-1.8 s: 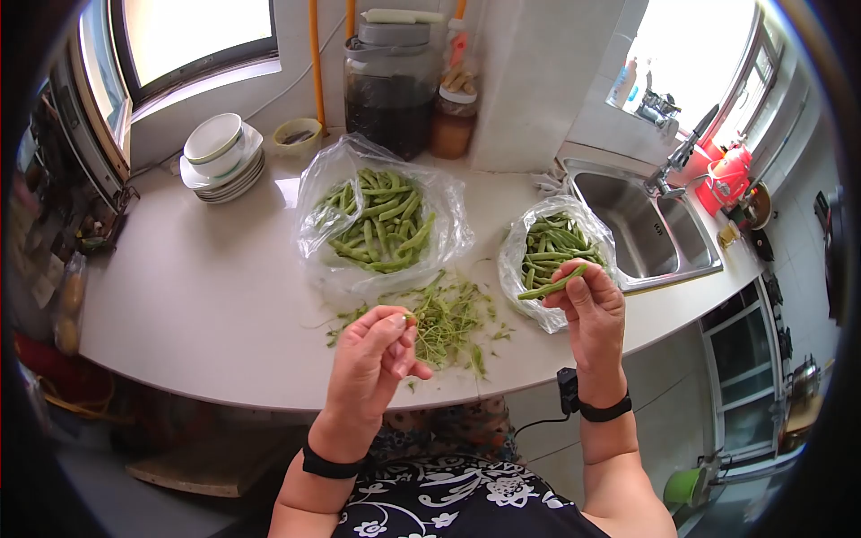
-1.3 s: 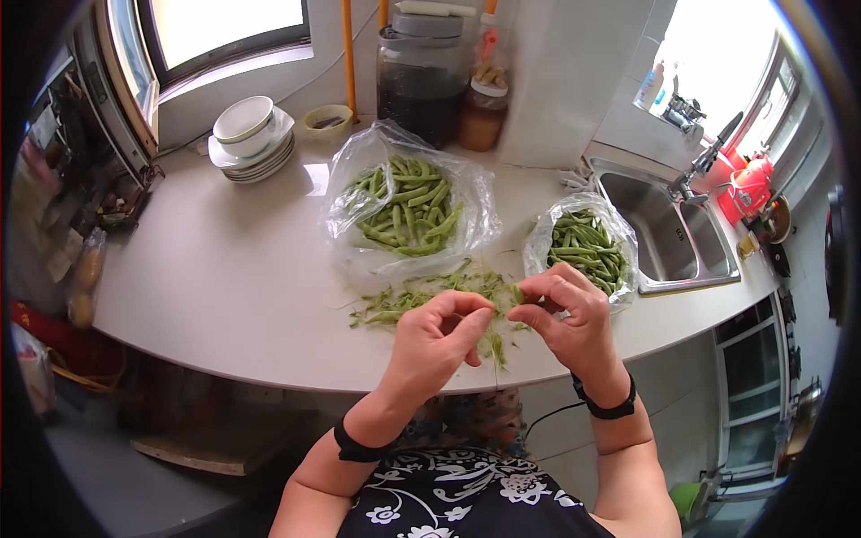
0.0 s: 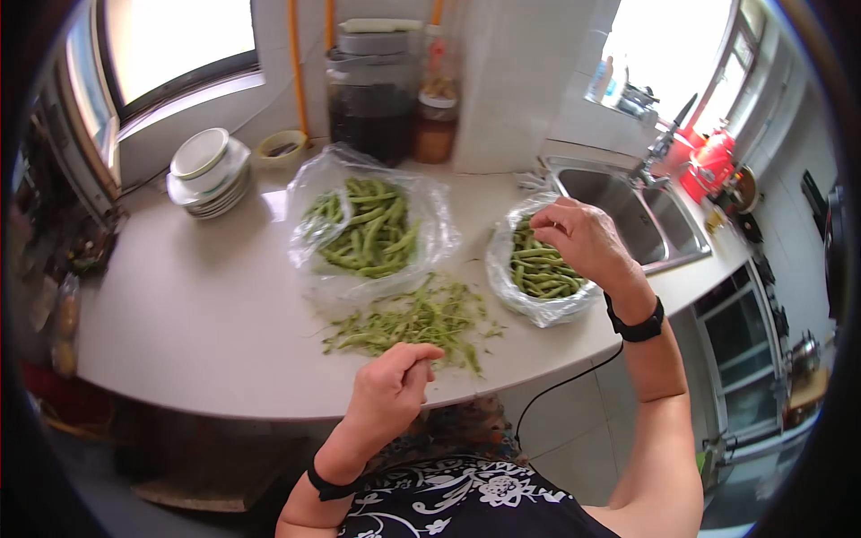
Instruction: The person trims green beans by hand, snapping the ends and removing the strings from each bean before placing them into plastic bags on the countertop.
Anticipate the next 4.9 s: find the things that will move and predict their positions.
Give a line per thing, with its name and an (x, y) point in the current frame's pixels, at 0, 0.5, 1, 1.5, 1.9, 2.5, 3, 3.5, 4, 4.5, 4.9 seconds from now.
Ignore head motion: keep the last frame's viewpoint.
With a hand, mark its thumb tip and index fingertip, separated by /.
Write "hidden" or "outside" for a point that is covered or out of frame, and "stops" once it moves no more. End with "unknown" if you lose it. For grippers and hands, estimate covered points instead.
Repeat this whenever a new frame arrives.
green bean: hidden hidden (551, 250) (483, 332) (472, 328) (461, 352) (458, 346) (506, 310) (557, 277) (491, 324) (486, 330)
left hand: (424, 360)/(439, 351) (470, 377)/(471, 361) (468, 366)/(467, 350) (474, 351)/(461, 346) (471, 352)/(461, 345) (453, 350)/(462, 366) (444, 340)/(455, 358) (429, 338)/(444, 358) (387, 327)/(404, 339) (456, 353)/(452, 333) (446, 357)/(445, 352)
right hand: (541, 231)/(540, 223) (551, 269)/(556, 261) (579, 254)/(577, 241) (498, 317)/(485, 307) (471, 338)/(458, 317) (485, 355)/(467, 337) (476, 350)/(462, 334) (523, 287)/(508, 281) (587, 253)/(571, 246) (509, 301)/(496, 296) (501, 312)/(497, 299)

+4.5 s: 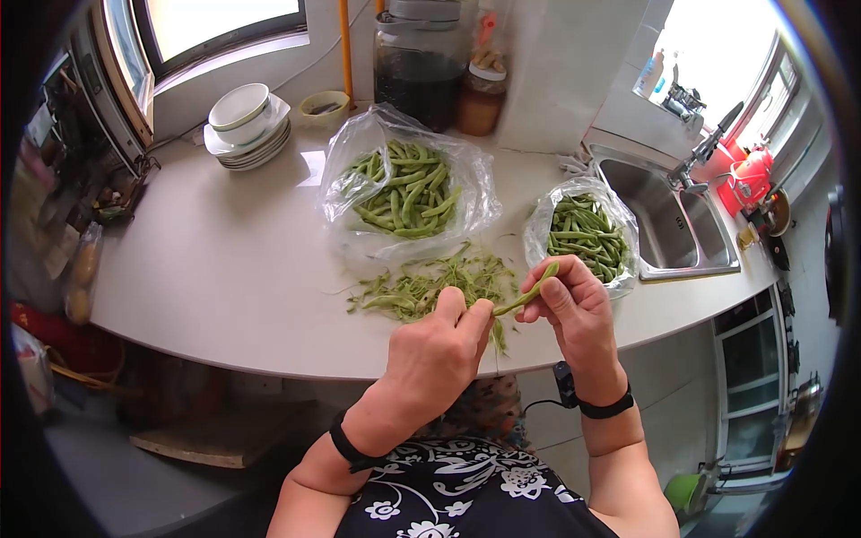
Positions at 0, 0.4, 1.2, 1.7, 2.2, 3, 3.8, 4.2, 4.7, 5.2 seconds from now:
green bean: (526, 297) (520, 303) (515, 306) (569, 278) (601, 264) hidden hidden hidden hidden hidden
green bean: hidden hidden hidden hidden hidden hidden hidden (625, 242) (509, 280) (503, 294)
left hand: (486, 324)/(485, 302) (476, 327)/(475, 321) (486, 322)/(489, 311) (485, 328)/(489, 322) (458, 322)/(469, 318) (410, 324)/(402, 319) (498, 363)/(505, 328) (480, 352)/(482, 315) (495, 304)/(491, 300) (483, 315)/(474, 318)
right hand: (547, 275)/(534, 269) (539, 285)/(535, 272) (525, 291)/(510, 289) (600, 256)/(578, 254) (633, 244)/(616, 234) (603, 230)/(595, 219) (609, 263)/(608, 258) (629, 234)/(626, 231) (534, 247)/(519, 243) (499, 285)/(491, 294)

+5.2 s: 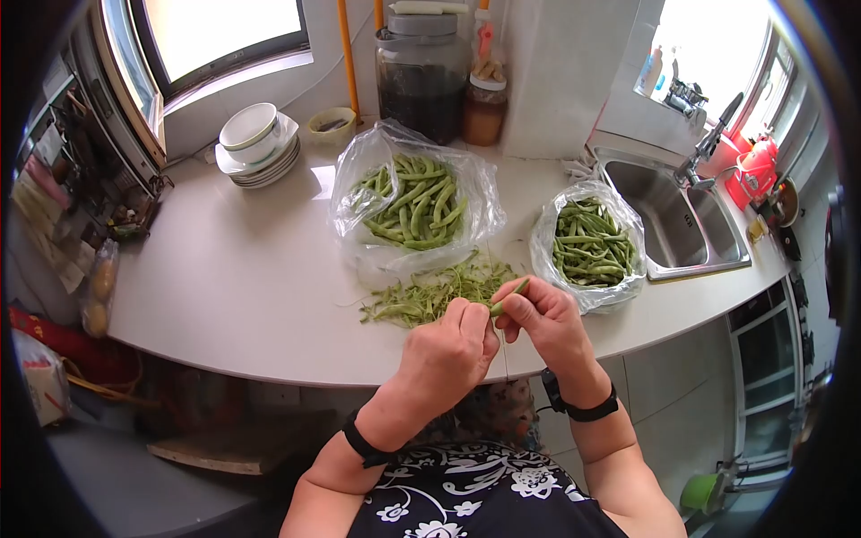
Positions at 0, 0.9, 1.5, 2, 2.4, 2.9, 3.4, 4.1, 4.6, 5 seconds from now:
green bean: (507, 300) (502, 315) (524, 297) (491, 318) (481, 317) (498, 315) (535, 290) hidden hidden hidden
green bean: hidden hidden hidden hidden hidden hidden hidden hidden (597, 264) (579, 276)
left hand: (488, 321)/(480, 324) (443, 311)/(439, 316) (439, 304)/(434, 292) (477, 322)/(482, 318) (472, 322)/(475, 317) (467, 321)/(481, 337) (458, 323)/(469, 339) (439, 339)/(435, 331) (486, 359)/(482, 343) (486, 330)/(482, 323)
right hand: (503, 292)/(496, 301) (502, 319)/(501, 321) (519, 303)/(512, 285) (507, 318)/(500, 308) (508, 322)/(492, 307) (494, 318)/(492, 308) (550, 284)/(539, 277) (589, 213)/(587, 194) (604, 269)/(607, 254) (589, 284)/(583, 276)

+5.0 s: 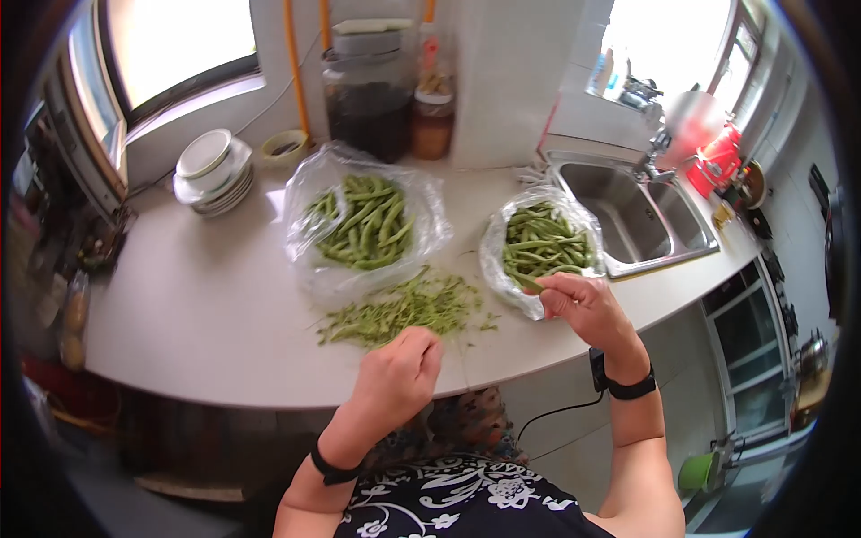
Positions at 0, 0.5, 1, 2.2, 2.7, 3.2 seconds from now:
green bean: (530, 282) (455, 326) (438, 334) (468, 305) (501, 286) (447, 322)
left hand: (438, 344)/(434, 337) (436, 358)/(440, 355) (426, 340)/(420, 331) (410, 324)/(433, 331) (401, 325)/(393, 309) (422, 341)/(422, 332)
right hand: (541, 290)/(535, 282) (464, 312)/(449, 308) (456, 338)/(449, 323) (495, 284)/(474, 280) (523, 272)/(503, 267) (461, 320)/(461, 299)

